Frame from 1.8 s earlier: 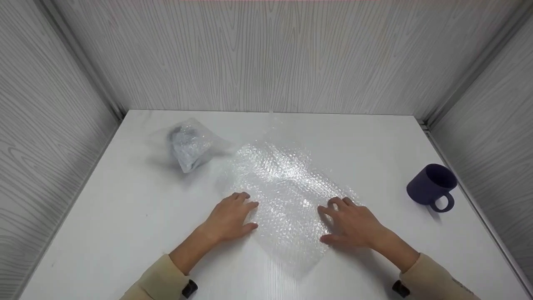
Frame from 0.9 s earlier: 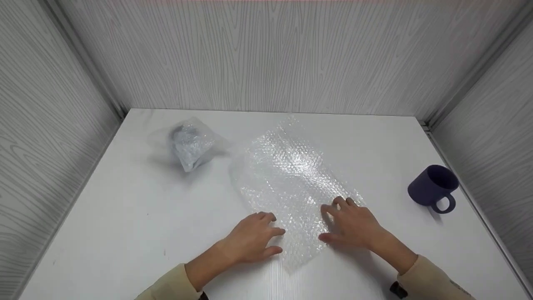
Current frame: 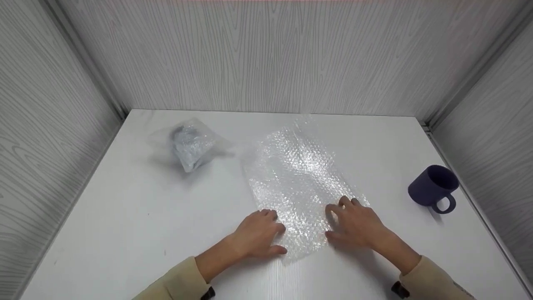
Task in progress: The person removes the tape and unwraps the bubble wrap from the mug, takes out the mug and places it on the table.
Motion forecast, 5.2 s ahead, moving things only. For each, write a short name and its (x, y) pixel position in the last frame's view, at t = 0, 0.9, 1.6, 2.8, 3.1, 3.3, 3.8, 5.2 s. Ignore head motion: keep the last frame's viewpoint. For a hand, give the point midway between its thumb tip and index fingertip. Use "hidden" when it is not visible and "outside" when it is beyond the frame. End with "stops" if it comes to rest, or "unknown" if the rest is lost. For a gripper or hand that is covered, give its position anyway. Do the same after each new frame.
clear bubble wrap sheet: (304, 185) (317, 179) (330, 173) (347, 164) (350, 163) (352, 163) (355, 162) (357, 163)
left hand: (279, 238) (285, 221) (293, 209) (311, 197) (315, 195) (317, 195) (319, 194) (312, 181)
right hand: (324, 218) (334, 213) (342, 208) (358, 197) (361, 195) (363, 194) stops

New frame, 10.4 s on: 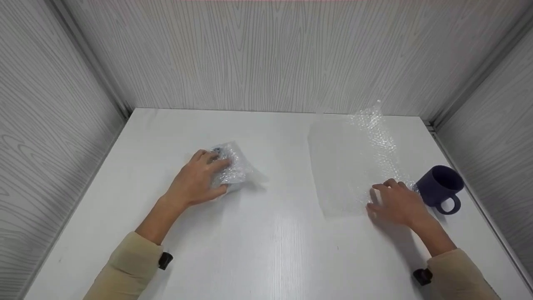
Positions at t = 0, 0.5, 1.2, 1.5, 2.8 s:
bubble-wrapped mug: (226, 167) (234, 172) (243, 176) (247, 178) (258, 179)
left hand: (226, 169) (232, 175) (241, 180) (245, 182) (256, 182)
right hand: (366, 192) (354, 186) (310, 179) (296, 179) (268, 172)

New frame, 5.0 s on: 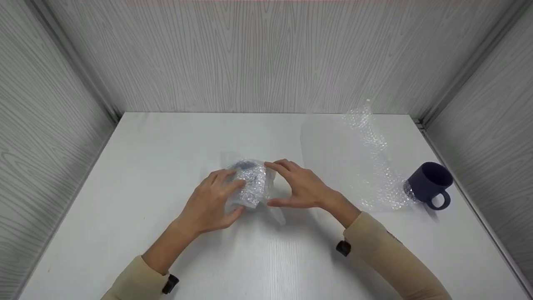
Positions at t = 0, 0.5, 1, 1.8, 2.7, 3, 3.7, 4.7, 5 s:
left hand: (241, 191) (241, 193) (244, 193) (246, 187) stops
right hand: (262, 179) (266, 182) (268, 186) (271, 192) (269, 197) (268, 195) (266, 191) (260, 192) (261, 190)

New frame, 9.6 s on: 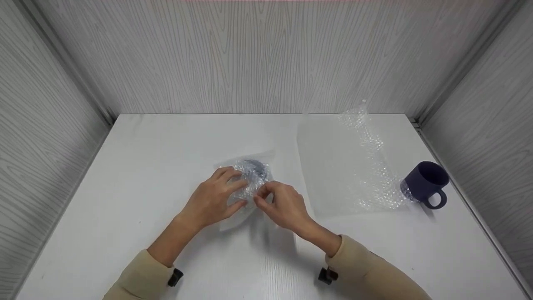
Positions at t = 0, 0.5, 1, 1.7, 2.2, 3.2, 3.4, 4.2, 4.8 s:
left hand: (244, 189) (244, 189) (244, 190) (243, 187) (241, 186) (229, 180) (221, 174) (215, 164) (211, 148)
right hand: (253, 195) (253, 195) (251, 194) (258, 191) (262, 186) stops

